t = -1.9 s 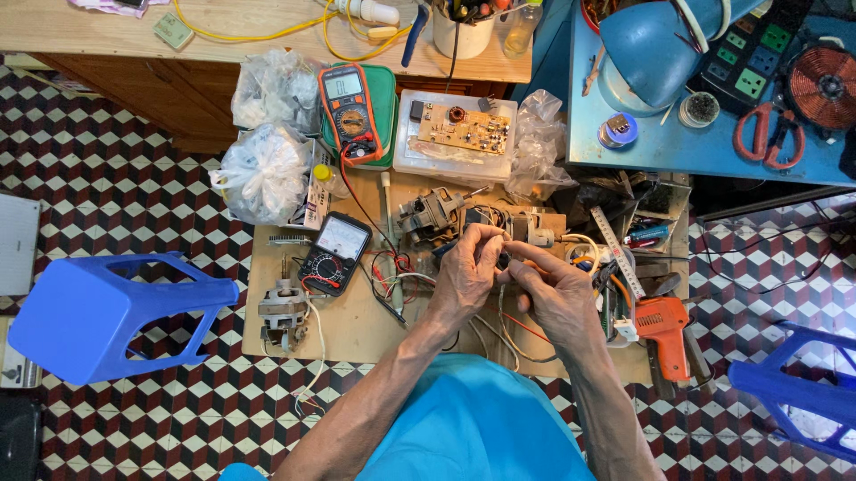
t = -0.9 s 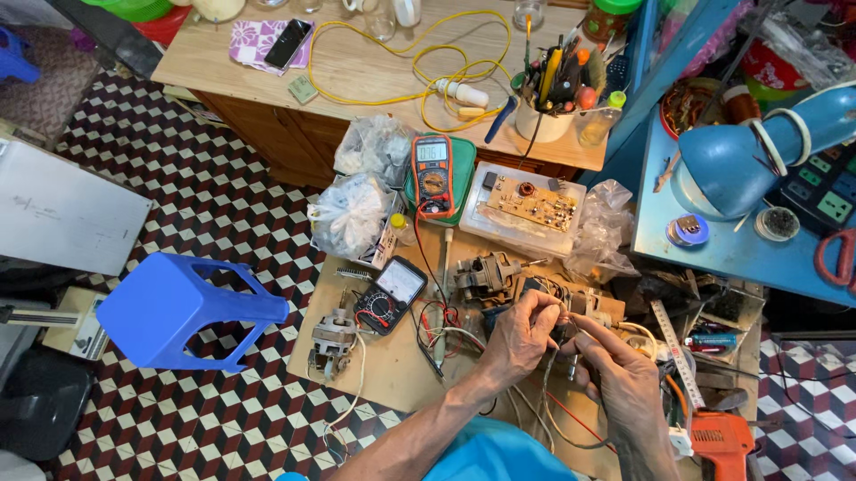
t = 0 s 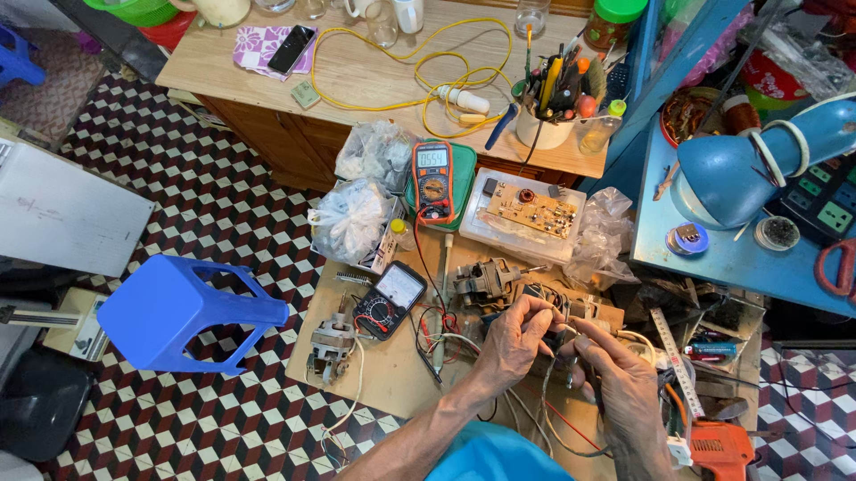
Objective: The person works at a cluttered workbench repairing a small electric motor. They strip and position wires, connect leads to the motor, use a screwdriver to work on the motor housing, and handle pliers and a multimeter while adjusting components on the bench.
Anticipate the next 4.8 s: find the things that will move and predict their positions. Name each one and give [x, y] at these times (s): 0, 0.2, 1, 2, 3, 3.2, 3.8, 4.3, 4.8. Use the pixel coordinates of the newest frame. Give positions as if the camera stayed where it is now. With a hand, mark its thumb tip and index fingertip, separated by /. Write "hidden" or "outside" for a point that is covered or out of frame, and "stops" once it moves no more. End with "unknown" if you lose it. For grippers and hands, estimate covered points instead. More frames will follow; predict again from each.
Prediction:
cream motor cable with stripped wire ends: [578, 333] [575, 329] [601, 346] [638, 399] [600, 405] [589, 393] [601, 370] [602, 378] [585, 381]
multimeter probe with red lead: [598, 390] [615, 395] [637, 421] outside [602, 463] [592, 439] [582, 391] [562, 391] [563, 416]
multimeter probe with black lead: [546, 339] [529, 328] [515, 338] [570, 444] [492, 373] [486, 364] [494, 358] [482, 364] [478, 354]
left hand: [546, 310]/[553, 314] [530, 308]/[539, 307] [518, 322]/[528, 321] [581, 438]/[588, 443] [503, 368]/[511, 373] [493, 360]/[503, 364] [505, 350]/[515, 350] [488, 358]/[498, 355] [480, 348]/[489, 349]
right hand: [585, 344]/[577, 321] [613, 341]/[609, 317] [656, 361]/[653, 335] outside/[709, 459] [616, 433]/[615, 408] [604, 423]/[604, 402] [591, 367]/[584, 344] [570, 369]/[563, 347] [582, 396]/[581, 369]

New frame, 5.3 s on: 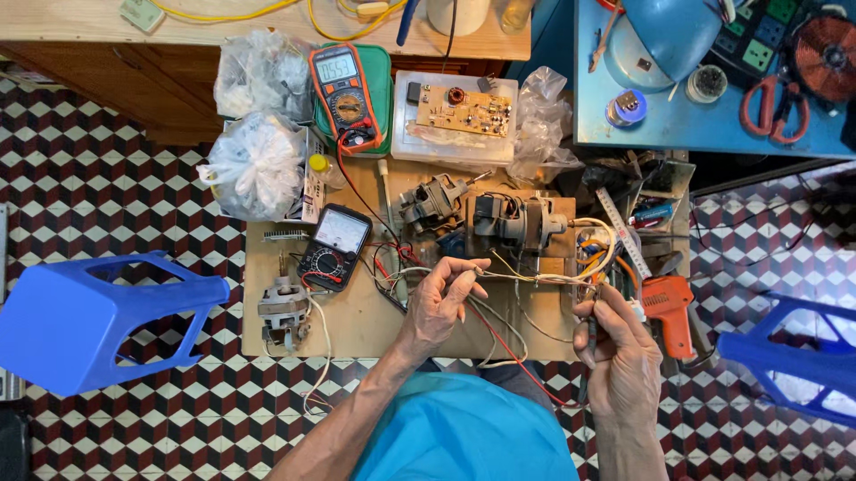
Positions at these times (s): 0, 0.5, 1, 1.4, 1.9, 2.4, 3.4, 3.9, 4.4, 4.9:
cream motor cable with stripped wire ends: [578, 279] [579, 267] [597, 230] stops
multimeter probe with red lead: [590, 341] [609, 310] [652, 298] [579, 250] [564, 270] [560, 271] [563, 266] [568, 269] stops
multimeter probe with black lead: [468, 286] [487, 296] [403, 292] stops
left hand: [468, 274]/[478, 273] [478, 284]/[487, 274] [432, 252]/[411, 237] [487, 218]/[454, 204] [483, 238]/[469, 230] [463, 232]/[466, 239] [465, 227]/[469, 234] [491, 230]/[471, 213] [508, 221]/[503, 217] [499, 210]/[499, 218]
right hand: [606, 309]/[601, 285] [612, 269]/[598, 245] [677, 256]/[663, 245] [552, 239]/[554, 222] [535, 268]/[545, 240] [532, 270]/[542, 243] [536, 265]/[543, 238] [540, 267]/[545, 242] stops

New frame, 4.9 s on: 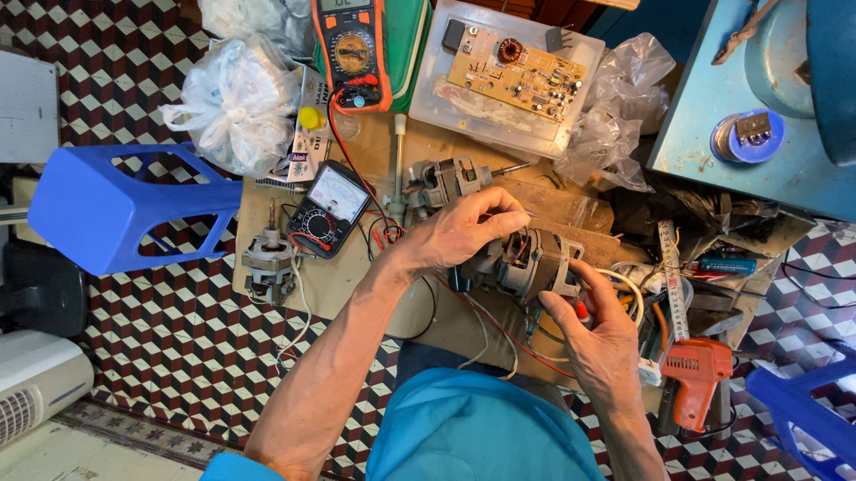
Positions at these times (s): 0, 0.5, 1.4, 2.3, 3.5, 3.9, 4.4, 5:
small grey electric motor with black capacitor: [532, 263] [529, 265] [530, 257] [528, 228] [521, 230] [520, 230] [522, 238] [531, 254]
cream motor cable with stripped wire ends: [631, 287] [631, 287] [631, 287] [501, 335] [468, 285] stops
multimeter probe with red lead: [580, 309] [575, 312] [575, 303] [574, 318] [605, 264] [613, 264] [611, 257] [624, 276]
left hand: [521, 220]/[522, 224] [501, 212]/[517, 218] [504, 204]/[518, 199] [496, 206]/[501, 175] [531, 274]/[506, 208] [522, 277]/[505, 208] [524, 287]/[508, 219] [534, 300]/[517, 230]
right hand: [549, 302]/[569, 263] [541, 303]/[562, 266] [544, 293]/[570, 253] [543, 304]/[549, 284] [583, 248]/[571, 264] [593, 248]/[591, 237] [577, 243]/[582, 224] [586, 258]/[591, 237]

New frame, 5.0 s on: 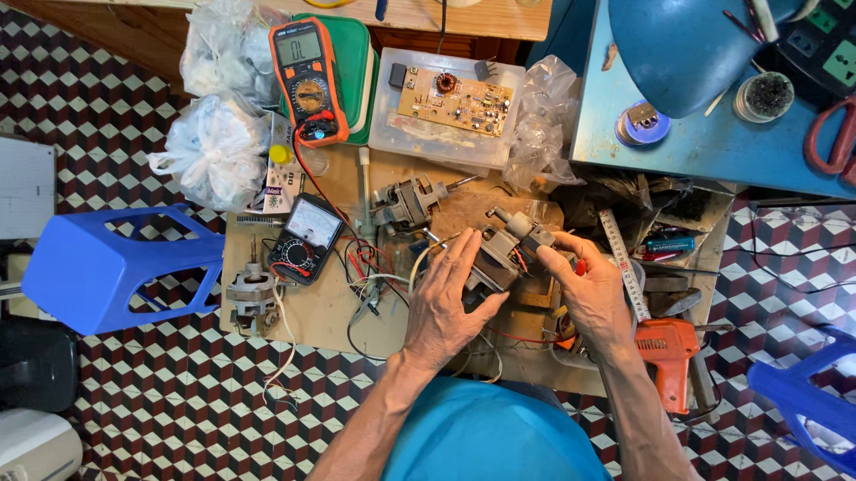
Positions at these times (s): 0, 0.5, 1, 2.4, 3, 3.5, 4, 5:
small grey electric motor with black capacitor: [498, 259] [507, 271] [509, 273] [511, 274] [486, 275] [477, 276] [483, 277] [498, 224]
multimeter probe with red lead: [580, 266] [591, 284] [591, 287] [589, 293] [542, 303] [534, 299] [549, 295] hidden
left hand: [502, 299]/[475, 234] [506, 308]/[480, 242] [508, 311]/[483, 246] [509, 315]/[486, 247] [503, 246]/[516, 231] [491, 249]/[501, 238] [500, 243]/[505, 234] [530, 225]/[510, 189]
right hand: [543, 253]/[547, 236] [557, 264]/[560, 247] [553, 269]/[568, 242] [552, 275]/[562, 249] [514, 280]/[530, 254] [504, 278]/[522, 249] [521, 283]/[539, 250] [664, 393]/[667, 388]

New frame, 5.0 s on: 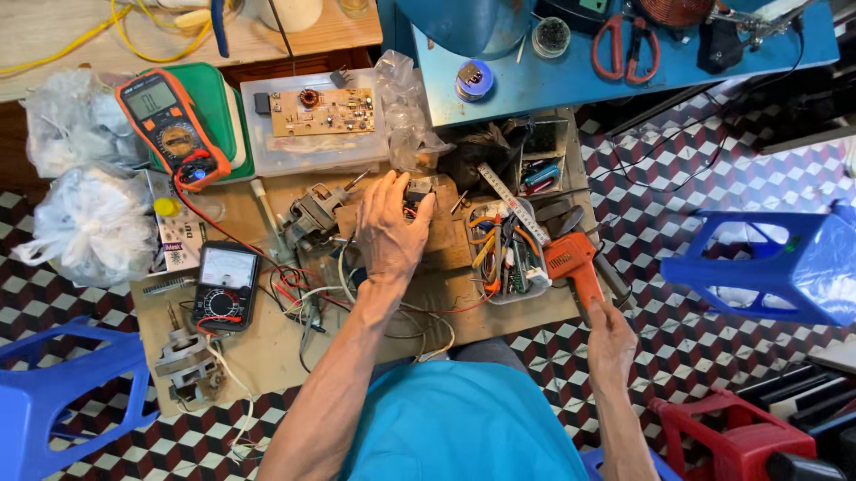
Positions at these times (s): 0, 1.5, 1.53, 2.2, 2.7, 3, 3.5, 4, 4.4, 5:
small grey electric motor with black capacitor: [404, 207] [384, 228] [384, 228] [384, 228] [384, 228] [384, 228] [397, 226] [410, 214] [400, 233] [380, 241]
purple-handled screwdriver: [452, 211] [452, 211] [452, 211] [452, 211] [452, 211] [452, 211] [480, 236] [509, 261] [487, 234] [479, 244]
left hand: [430, 198]/[402, 173] [386, 249]/[381, 236] [387, 249]/[378, 234] [363, 279]/[338, 256] [336, 309]/[315, 293] [350, 334]/[320, 319] [407, 247]/[377, 217] [449, 199]/[419, 184] [428, 218]/[403, 201] [414, 232]/[390, 212]
right hand: [593, 300]/[596, 297] [585, 213]/[575, 206] [587, 212]/[576, 205] [516, 236]/[509, 231] [516, 246]/[513, 243] [423, 253]/[418, 255] [399, 217]/[402, 220] [524, 284]/[510, 277] [504, 248]/[491, 234] [493, 256]/[475, 245]

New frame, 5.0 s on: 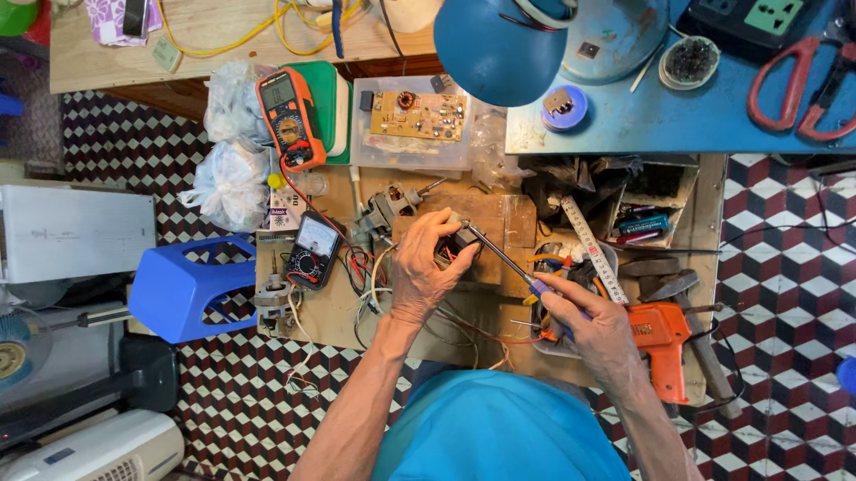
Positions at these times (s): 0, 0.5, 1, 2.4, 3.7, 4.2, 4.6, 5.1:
small grey electric motor with black capacitor: [439, 249] [433, 250] [434, 251] [457, 251] [444, 252] [456, 248] [460, 249] [461, 243]
purple-handled screwdriver: [532, 283] [524, 286] [524, 288] [529, 272] [540, 307] [550, 296] [541, 287] [548, 273]
left hand: [473, 249]/[452, 225] [460, 251]/[442, 226] [462, 250]/[443, 226] [489, 255]/[471, 232] [476, 277]/[466, 246] [486, 273]/[475, 242] [496, 270]/[485, 240] [504, 266]/[491, 236]
right hand: [549, 298]/[538, 278] [533, 300]/[522, 281] [535, 302]/[522, 284] [529, 278]/[540, 276] [502, 280]/[506, 276] [515, 274]/[520, 269] [519, 275]/[520, 263] [511, 250]/[514, 241]

